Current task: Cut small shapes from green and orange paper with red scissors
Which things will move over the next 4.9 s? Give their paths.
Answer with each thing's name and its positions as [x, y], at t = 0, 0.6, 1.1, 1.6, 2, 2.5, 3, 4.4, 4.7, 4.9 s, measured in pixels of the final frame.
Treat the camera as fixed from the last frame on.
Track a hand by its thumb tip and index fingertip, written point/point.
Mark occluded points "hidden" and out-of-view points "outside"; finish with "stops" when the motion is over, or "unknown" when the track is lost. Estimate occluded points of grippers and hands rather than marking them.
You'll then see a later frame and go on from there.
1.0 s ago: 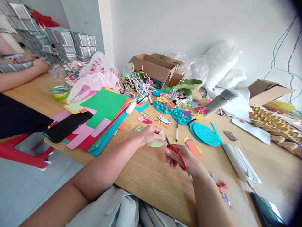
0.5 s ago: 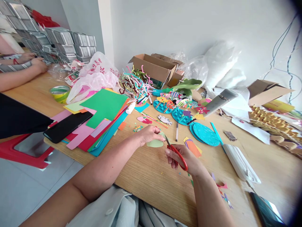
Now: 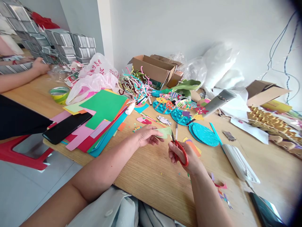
red-handled scissors: [177, 147] [179, 144] [172, 146] stops
small light green paper piece: [164, 132] [165, 129] [159, 130] stops
left hand: [164, 135]/[163, 136] [169, 132]/[172, 137] [167, 134]/[165, 135] stops
right hand: [167, 145]/[171, 155] [171, 139]/[170, 150] [163, 142]/[165, 151] [164, 142]/[163, 151] [165, 141]/[164, 151] [165, 142]/[164, 151] [164, 144]/[165, 154] stops

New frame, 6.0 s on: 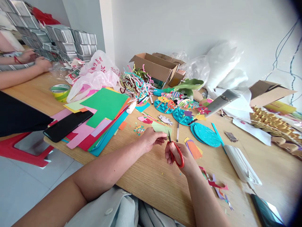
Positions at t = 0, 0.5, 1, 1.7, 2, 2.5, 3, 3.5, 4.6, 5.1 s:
small light green paper piece: [161, 129] [161, 129] [162, 128] [162, 129] [162, 129] [162, 129] [162, 129] [164, 133] [163, 142] [164, 143]
left hand: [168, 135]/[166, 136] [167, 136]/[166, 136] [167, 136]/[166, 136] [167, 135]/[166, 136] [167, 135]/[166, 136] [167, 135]/[167, 136] [169, 135]/[166, 136] [166, 129]/[163, 124] [168, 137]/[165, 138] [169, 138]/[166, 140]

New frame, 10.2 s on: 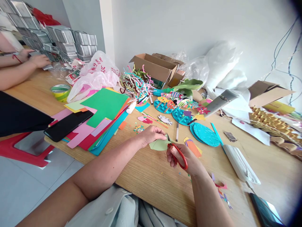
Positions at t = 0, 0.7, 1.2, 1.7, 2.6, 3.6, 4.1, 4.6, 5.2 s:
small light green paper piece: [159, 144] [159, 143] [159, 143] [158, 143] [163, 129] [160, 128] stops
right hand: [168, 146]/[168, 157] [169, 146]/[170, 156] [169, 148]/[169, 157] [169, 149]/[170, 159] [172, 140]/[169, 151] [167, 142]/[166, 151] stops

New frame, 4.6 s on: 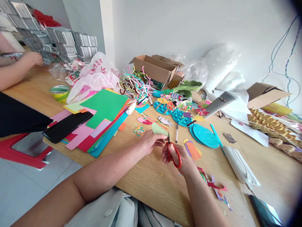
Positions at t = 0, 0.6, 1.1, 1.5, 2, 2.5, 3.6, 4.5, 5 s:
right hand: [167, 144]/[164, 152] [166, 144]/[165, 153] [166, 145]/[166, 155] [166, 146]/[166, 156] stops

